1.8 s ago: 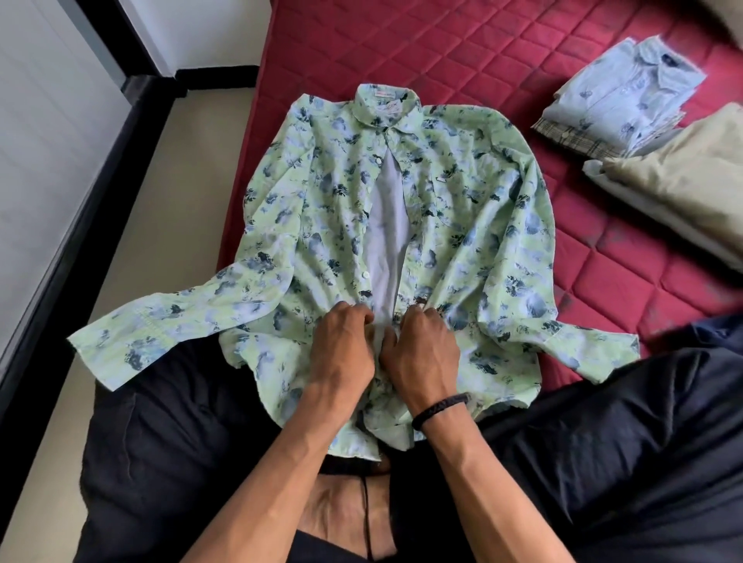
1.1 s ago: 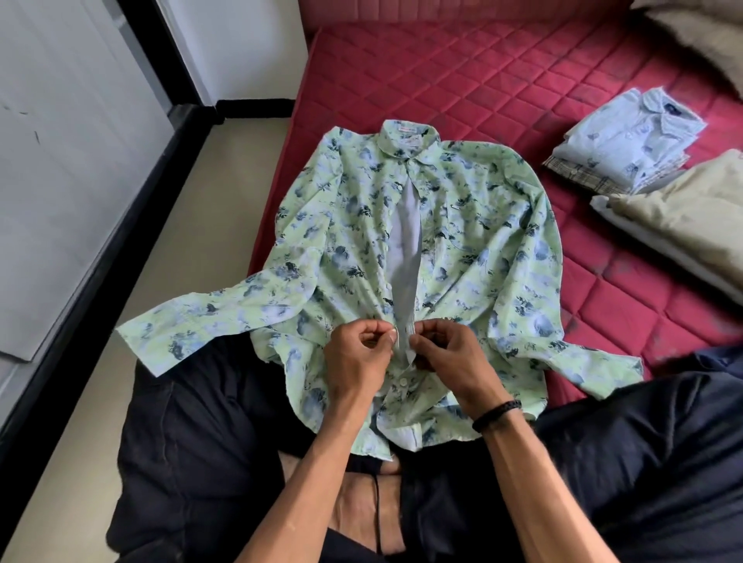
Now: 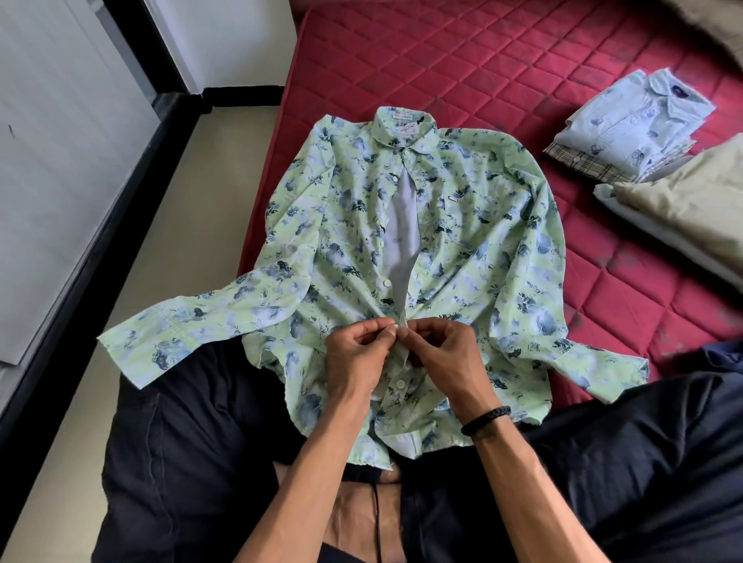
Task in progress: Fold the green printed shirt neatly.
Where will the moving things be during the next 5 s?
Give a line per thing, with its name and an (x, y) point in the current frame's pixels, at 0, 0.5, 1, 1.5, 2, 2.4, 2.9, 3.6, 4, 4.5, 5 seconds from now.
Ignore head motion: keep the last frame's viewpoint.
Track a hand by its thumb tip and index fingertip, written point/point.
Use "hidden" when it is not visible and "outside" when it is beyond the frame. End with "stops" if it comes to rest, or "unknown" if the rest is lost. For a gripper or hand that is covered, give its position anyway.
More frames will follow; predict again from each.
green floral printed shirt: (418, 282) (417, 282) (417, 280) (415, 279) (415, 279) (413, 279) (417, 279) (413, 278) (416, 276) (419, 275) (436, 269)
left hand: (392, 332)/(390, 322) (396, 325)/(393, 318) (394, 328)/(389, 319) (405, 317)/(399, 328) (390, 323)/(388, 320) (388, 323)/(386, 305) (406, 322)/(395, 314) (397, 328)/(383, 319) (407, 352)/(397, 326) (392, 298)/(399, 288) (409, 306)/(400, 301)
right hand: (399, 328)/(399, 337) (405, 327)/(403, 334) (402, 324)/(400, 330) (405, 338)/(391, 333) (400, 335)/(395, 329) (404, 327)/(400, 332) (416, 328)/(418, 333) (410, 327)/(405, 339) (405, 297)/(424, 306) (404, 295)/(419, 312) (427, 291)/(433, 307)

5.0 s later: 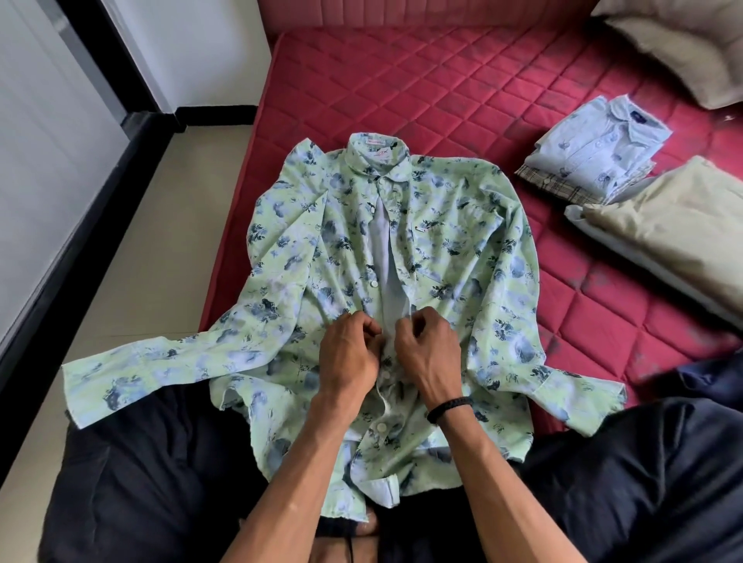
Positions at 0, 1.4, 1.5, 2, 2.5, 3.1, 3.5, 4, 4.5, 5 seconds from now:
green floral printed shirt: (412, 297) (392, 301) (391, 299) (391, 297) (387, 295) (386, 289) (390, 294) (387, 296) (399, 304) (394, 313)
left hand: (386, 336)/(377, 331) (381, 330)/(379, 321) (378, 331)/(375, 321) (385, 310)/(380, 327) (377, 319)/(375, 321) (371, 321)/(363, 311) (382, 323)/(366, 303) (365, 302)/(368, 294) (385, 293)/(383, 289) (385, 291)/(385, 283)
right hand: (403, 320)/(410, 337) (388, 329)/(389, 327) (386, 329)/(386, 328) (382, 334)/(377, 333) (389, 333)/(382, 334) (385, 319)/(387, 335) (393, 320)/(395, 331) (372, 300)/(394, 293) (401, 294)/(403, 303) (391, 289)/(394, 291)

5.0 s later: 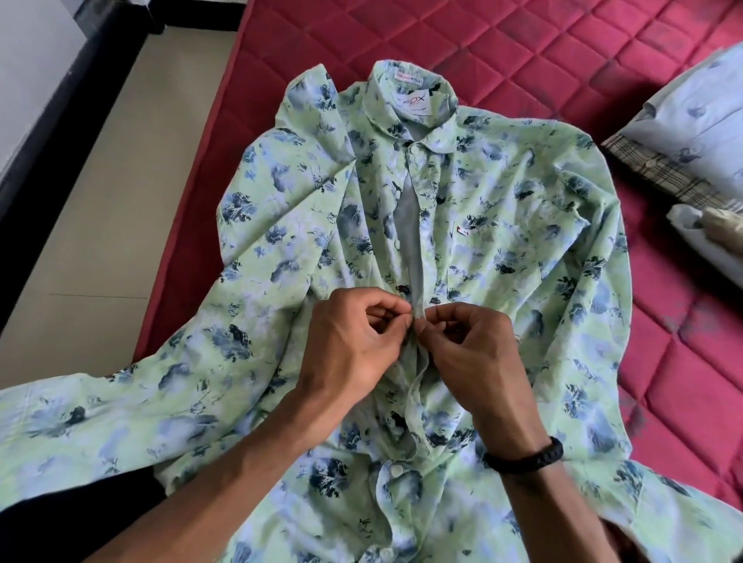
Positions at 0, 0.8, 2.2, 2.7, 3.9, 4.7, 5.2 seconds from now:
green floral printed shirt: (418, 354) (417, 356) (411, 334) (414, 325) (412, 318) (415, 322) (418, 322)
left hand: (407, 318)/(409, 307) (402, 314)/(403, 303) (399, 310)/(395, 261) (410, 251)/(408, 246) (414, 242)/(411, 238) stops
right hand: (417, 318)/(421, 320) (415, 314)/(413, 319) (413, 267)/(427, 282) (431, 251)/(430, 260) (415, 244)/(421, 258) (416, 247)/(416, 249) (429, 239)/(417, 251)

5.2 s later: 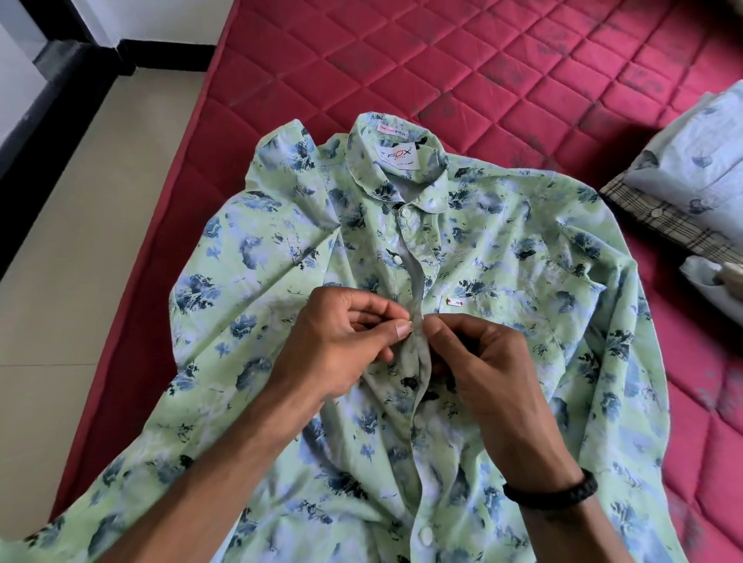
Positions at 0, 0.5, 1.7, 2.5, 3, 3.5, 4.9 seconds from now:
green floral printed shirt: (423, 427) (419, 425) (413, 415) (406, 421) (407, 416) (406, 416) (407, 444)
left hand: (405, 327)/(404, 319) (395, 320)/(397, 313) (403, 309)/(381, 282) (404, 319)/(382, 307) (395, 312)/(385, 301) (389, 311)/(379, 299) (373, 287)/(389, 277)
right hand: (430, 321)/(415, 334) (411, 330)/(390, 336) (410, 325)/(412, 333) (402, 337)/(410, 355) (400, 334)/(401, 335) (407, 338)/(411, 331) (379, 337)/(403, 339)

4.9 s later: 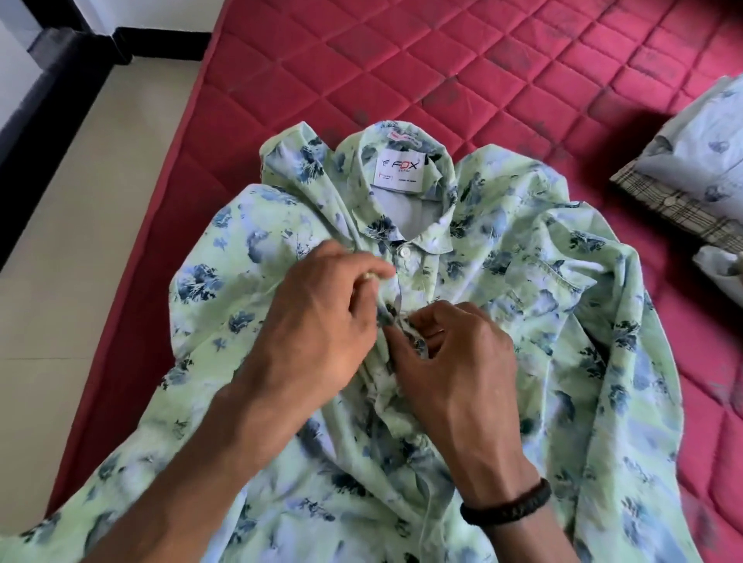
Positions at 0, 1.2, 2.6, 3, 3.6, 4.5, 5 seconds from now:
left hand: (377, 277)/(393, 266) (370, 320)/(377, 312) (401, 303)/(400, 295) (394, 306)/(402, 301) (398, 308)/(389, 302) (408, 305)/(394, 299) (392, 307)/(391, 298)
right hand: (383, 329)/(407, 331) (418, 307)/(422, 321) (411, 311)/(410, 319) (407, 320)/(397, 317) (411, 317)/(400, 316) (418, 311)/(412, 313) (406, 325)/(395, 306)

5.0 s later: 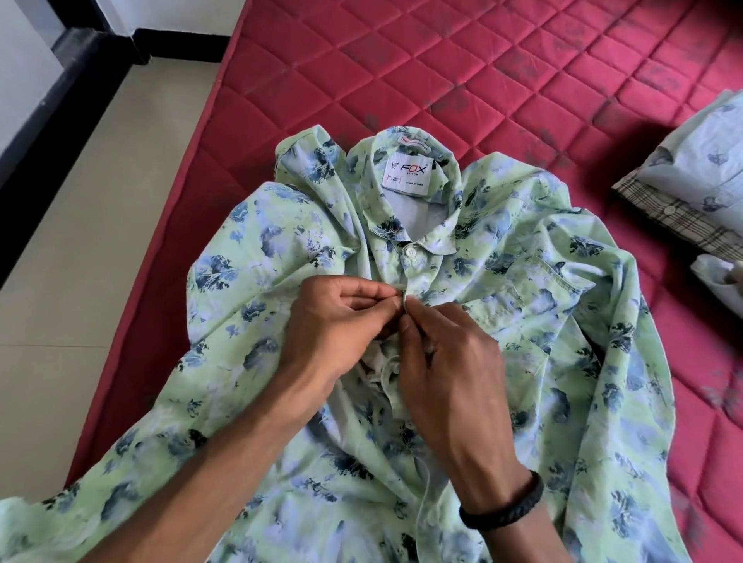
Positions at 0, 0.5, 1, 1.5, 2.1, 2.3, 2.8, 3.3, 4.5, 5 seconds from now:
green floral printed shirt: (409, 432) (408, 431) (411, 431) (412, 429) (408, 416) (404, 404) hidden hidden hidden hidden
left hand: (397, 302)/(396, 294) (395, 291)/(394, 292) (394, 292)/(367, 279) (397, 299)/(377, 276) (380, 178)/(341, 62) (331, 195)/(343, 132) unknown
right hand: (410, 319)/(400, 302) (401, 313)/(398, 293) (415, 304)/(410, 308) (421, 303)/(416, 300) (475, 179)/(483, 120) (499, 174)/(497, 165) unknown

